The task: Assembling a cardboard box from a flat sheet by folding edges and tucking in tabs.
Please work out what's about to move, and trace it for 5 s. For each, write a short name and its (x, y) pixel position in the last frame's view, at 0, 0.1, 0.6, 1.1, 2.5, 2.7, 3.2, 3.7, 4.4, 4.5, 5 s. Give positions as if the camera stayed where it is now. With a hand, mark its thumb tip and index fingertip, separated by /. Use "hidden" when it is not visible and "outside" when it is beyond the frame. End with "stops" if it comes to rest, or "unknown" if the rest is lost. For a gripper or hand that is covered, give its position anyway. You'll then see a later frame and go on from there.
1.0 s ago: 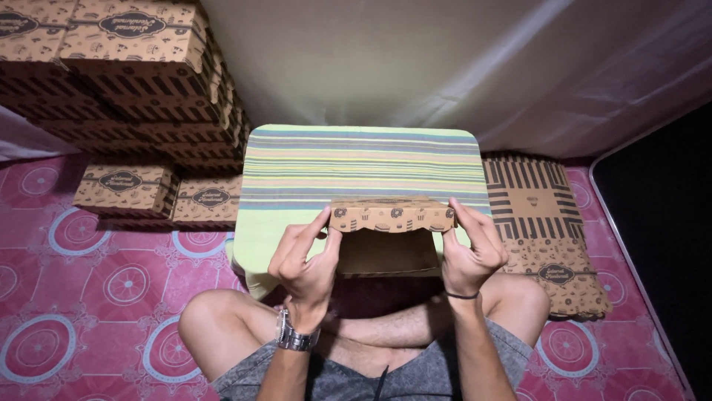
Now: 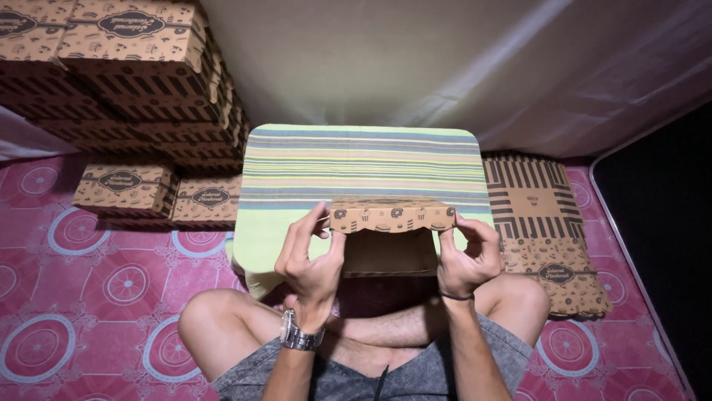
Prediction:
brown printed cardboard box: (390, 234) (391, 234) (388, 234) (385, 233) (361, 232) (360, 231) (363, 228) (358, 241) (358, 249) (358, 247) (358, 240)
left hand: (330, 225)/(322, 203) (328, 224)/(328, 205) (327, 223)/(329, 212) (324, 224)/(327, 214) (428, 237)/(416, 235) (424, 232)/(423, 232) (421, 233)/(424, 231) (423, 241)/(423, 237) (413, 234)/(411, 228) (409, 239)/(409, 232) (401, 246)/(408, 236)
right hand: (449, 215)/(462, 221) (449, 215)/(465, 220) (447, 214)/(463, 222) (444, 211)/(456, 211) (423, 227)/(430, 214) (432, 224)/(434, 215) (433, 227)/(432, 221) (432, 223)/(427, 220) (431, 228)/(426, 232) stops

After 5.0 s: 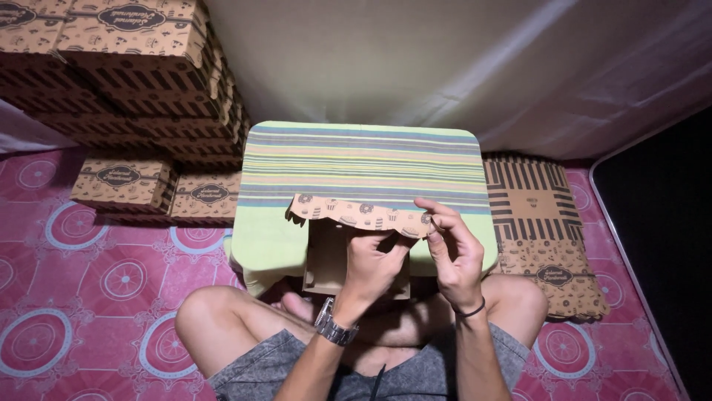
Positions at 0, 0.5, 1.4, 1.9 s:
left hand: (400, 244)/(407, 235) (411, 241)/(414, 235) (412, 226)/(416, 221) (406, 228)/(413, 229)
right hand: (427, 229)/(423, 235) (422, 229)/(423, 227) (421, 229)/(423, 221) (418, 229)/(430, 211)

